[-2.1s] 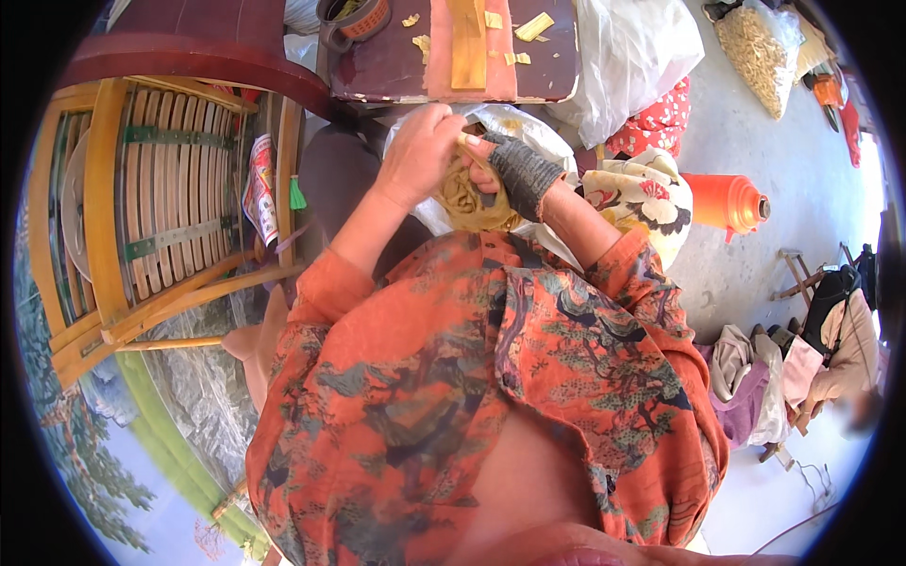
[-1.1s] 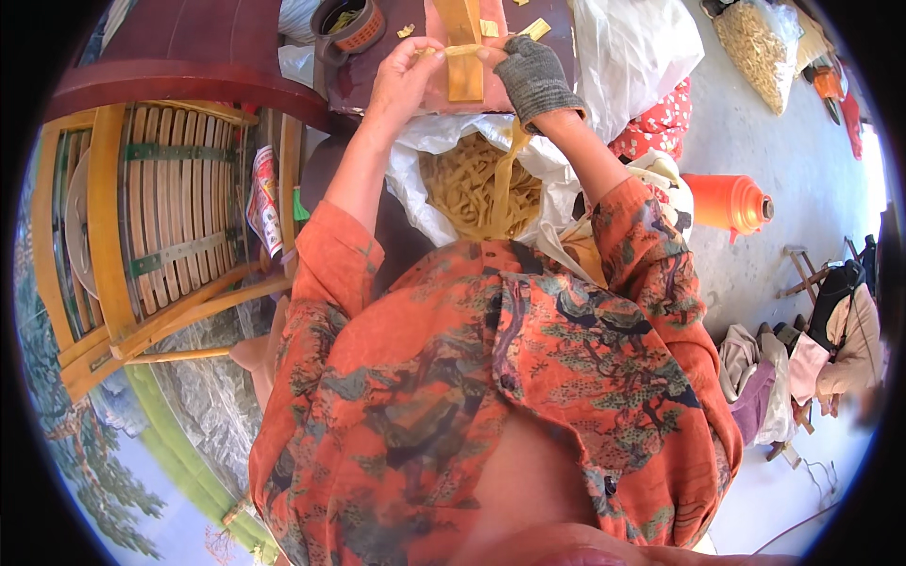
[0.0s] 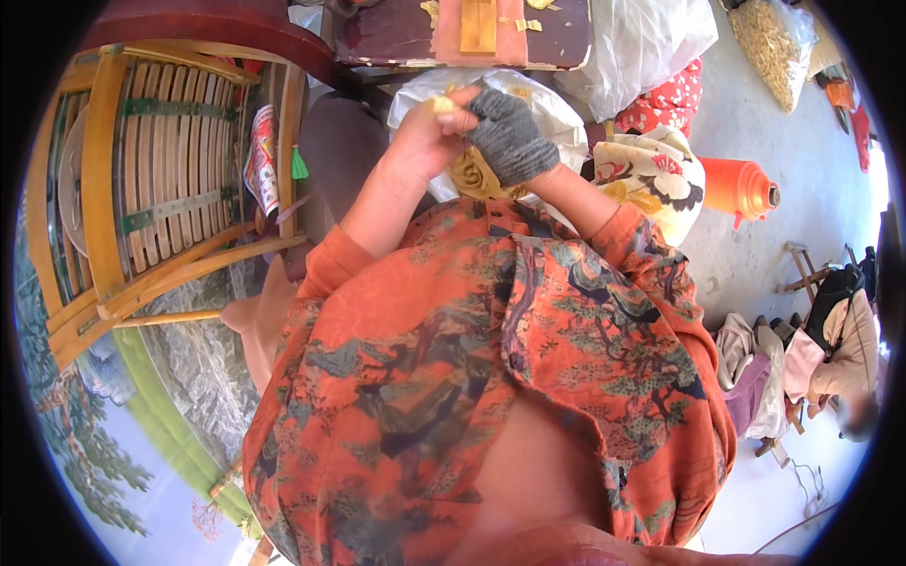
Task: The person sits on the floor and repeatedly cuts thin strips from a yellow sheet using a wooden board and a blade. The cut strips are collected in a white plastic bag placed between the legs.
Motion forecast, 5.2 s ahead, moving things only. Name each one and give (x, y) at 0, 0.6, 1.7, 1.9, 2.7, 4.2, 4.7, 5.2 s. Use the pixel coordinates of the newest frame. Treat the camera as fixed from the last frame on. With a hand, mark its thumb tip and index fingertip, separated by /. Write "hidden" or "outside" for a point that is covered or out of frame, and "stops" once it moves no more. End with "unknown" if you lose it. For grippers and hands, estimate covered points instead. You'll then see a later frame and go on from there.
long yellow tofu skin strip: (444, 106) (459, 80) (469, 67) (479, 55) (494, 122) (532, 116) (466, 33) (715, 203)
left hand: (466, 96)/(477, 91) (424, 57)/(448, 31) (461, 59)/(463, 53) (461, 56)/(465, 47) (484, 120)/(486, 86) (457, 19)/(451, 18) (516, 173)/(512, 166) (492, 168)/(490, 179)
right hand: (450, 114)/(444, 113) (468, 44)/(445, 71) (480, 76)/(472, 83) (481, 63)/(480, 66) (487, 97)/(495, 101) (491, 35)/(502, 30) (483, 29)/(486, 53) unknown

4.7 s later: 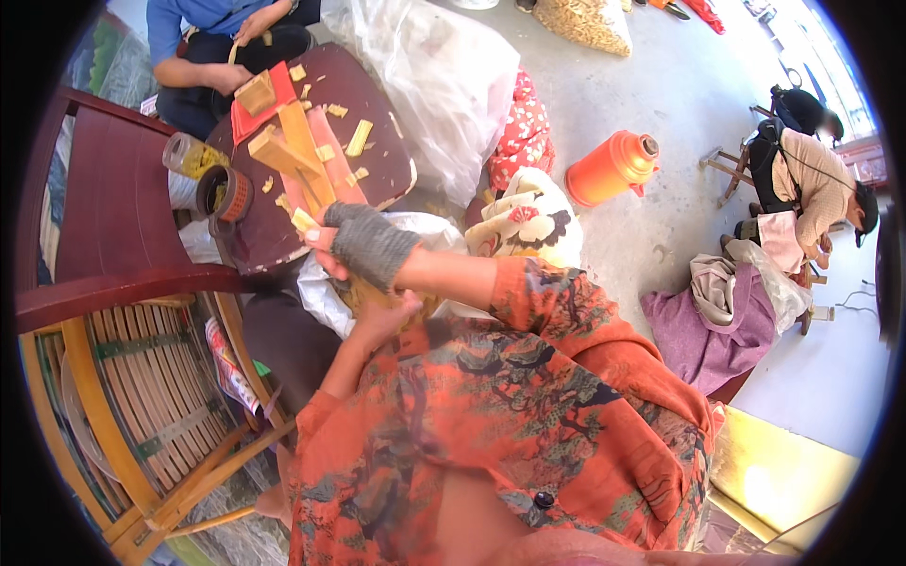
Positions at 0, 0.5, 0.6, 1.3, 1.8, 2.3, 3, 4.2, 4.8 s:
long yellow tofu skin strip: (309, 224) (555, 233) (508, 253) (366, 251) (353, 283) (342, 287) (320, 254) (331, 255) (318, 239)
left hand: (416, 301)/(411, 295) (400, 303)/(404, 313) (376, 282)/(376, 306) (361, 292)/(362, 286) (343, 268)/(358, 262) (322, 281)/(327, 260) (310, 251)/(313, 233) (331, 269)/(316, 247) (312, 239)/(311, 230)
right hand: (305, 234)/(320, 246) (796, 127)/(779, 148) (703, 119)/(693, 148) (372, 257)/(368, 247) (341, 284)/(348, 288) (332, 260)/(338, 276) (318, 259)/(311, 241) (331, 227)/(348, 230) (324, 252)/(336, 240)

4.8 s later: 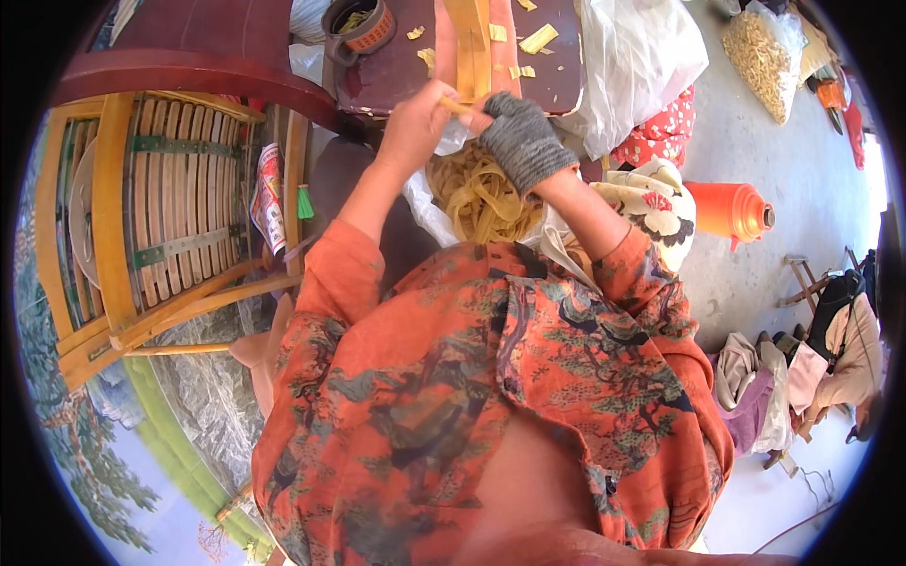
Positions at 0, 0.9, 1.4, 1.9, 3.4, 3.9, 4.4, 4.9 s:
long yellow tofu skin strip: (457, 108) (494, 75) (445, 154) (454, 147) (472, 127) (460, 176) (467, 94) (468, 52)
left hand: (447, 105)/(451, 95) (454, 101)/(446, 91) (454, 136)/(477, 137) (441, 137)/(450, 122) (441, 135)/(435, 110) (446, 159)/(447, 152) (449, 98)/(457, 87) (449, 60)/(450, 60)
right hand: (463, 123)/(476, 118) (499, 79)/(509, 79) (443, 178)/(440, 166) (463, 118)/(457, 134) (504, 117)/(508, 126) (462, 175)/(470, 158) (490, 99)/(503, 93) (488, 59)/(498, 54)

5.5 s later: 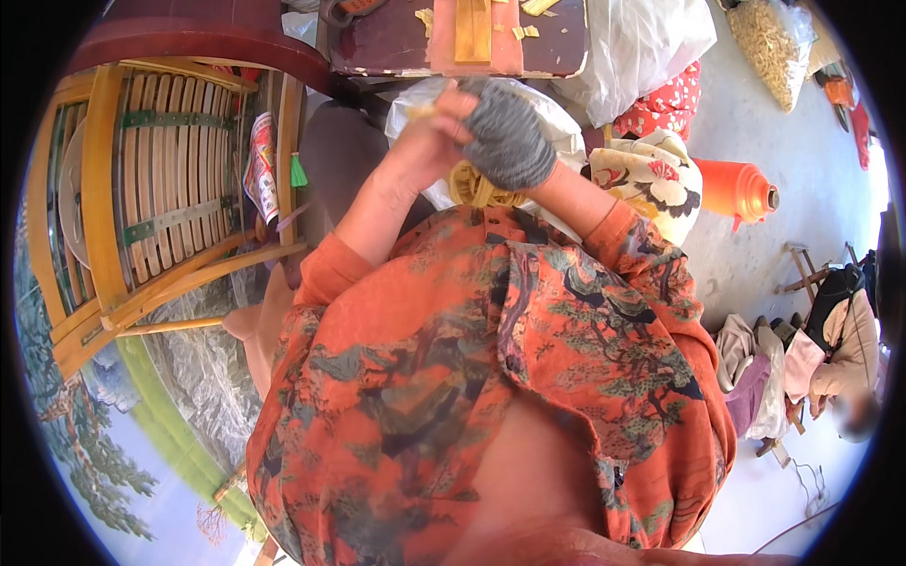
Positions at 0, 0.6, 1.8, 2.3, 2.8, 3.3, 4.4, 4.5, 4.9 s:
long yellow tofu skin strip: (425, 113) (459, 93) (475, 80) (478, 125) (448, 68) (471, 19) (440, 109) (449, 102) (451, 111)
left hand: (456, 93)/(480, 104) (445, 102)/(449, 87) (442, 75)/(443, 76) (464, 107)/(469, 84) (449, 69)/(446, 67) (446, 23)/(447, 16) (455, 105)/(474, 105) (467, 116)/(487, 121) (428, 99)/(447, 81)
right hand: (442, 117)/(438, 97) (464, 79)/(462, 92) (517, 50)/(503, 67) (462, 93)/(474, 97) (459, 74)/(469, 64) (491, 21)/(504, 20) (444, 113)/(447, 108) (449, 92)/(455, 87) (459, 88)/(450, 116)

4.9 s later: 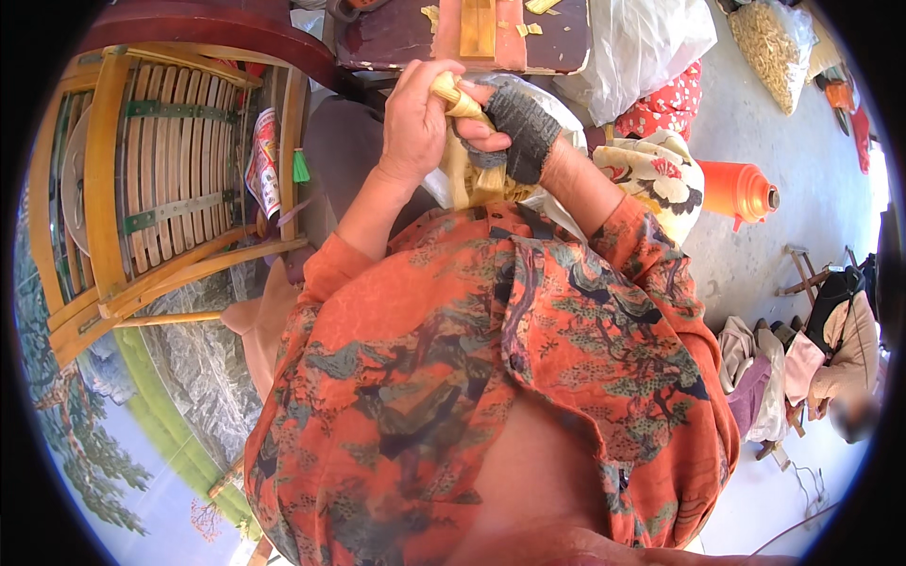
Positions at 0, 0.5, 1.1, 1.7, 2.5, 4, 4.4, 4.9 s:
long yellow tofu skin strip: (457, 102) (462, 86) (489, 75) (464, 81) (468, 124) (468, 50) (453, 65) (422, 85)
left hand: (434, 90)/(454, 72) (453, 85)/(466, 77) (468, 77)/(467, 70) (421, 79)/(423, 74) (467, 98)/(465, 90) (439, 38)/(447, 29) (450, 54)/(457, 71) (432, 77)/(437, 94)
right hand: (465, 79)/(456, 106) (474, 91)/(475, 78) (517, 36)/(507, 59) (496, 78)/(503, 86) (463, 103)/(475, 106) (480, 60)/(479, 68) (439, 90)/(444, 103) (445, 101)/(462, 103)

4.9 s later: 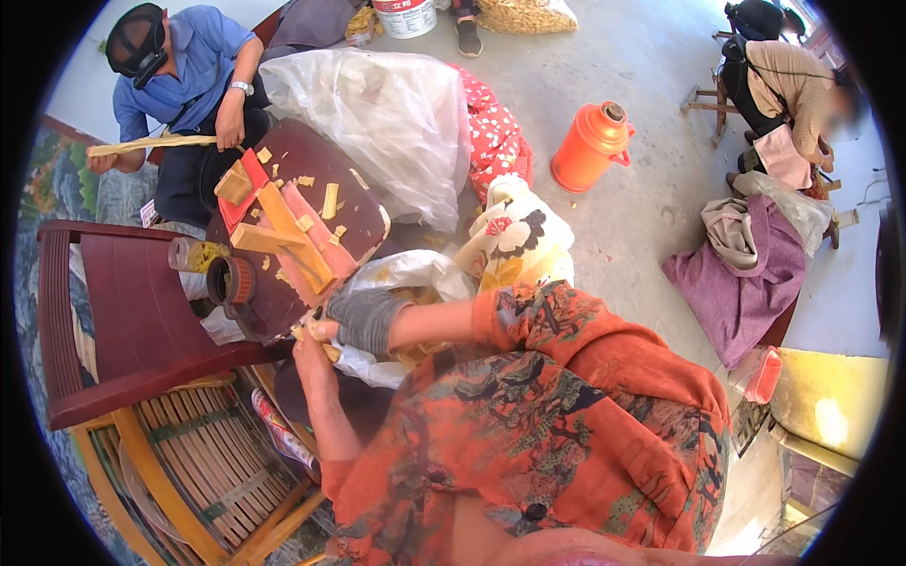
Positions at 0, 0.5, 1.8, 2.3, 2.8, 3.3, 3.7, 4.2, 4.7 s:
long yellow tofu skin strip: (311, 335) (333, 349) (328, 356) (320, 349) (313, 328) (339, 313) (332, 329) (336, 338) (311, 269)
left hand: (314, 323)/(326, 330) (326, 330)/(349, 317) (323, 346)/(329, 339) (316, 346)/(312, 332) (312, 347)/(307, 330) (325, 329)/(323, 325) (332, 339)/(306, 320) (332, 328)/(325, 323) (301, 281)/(303, 275)
right hand: (327, 338)/(342, 326) (347, 370)/(340, 361) (339, 365)/(339, 350) (327, 356)/(326, 348) (321, 336)/(326, 334) (332, 285)/(343, 302) (340, 315)/(346, 311) (335, 347)/(345, 334) (325, 270)/(332, 261)

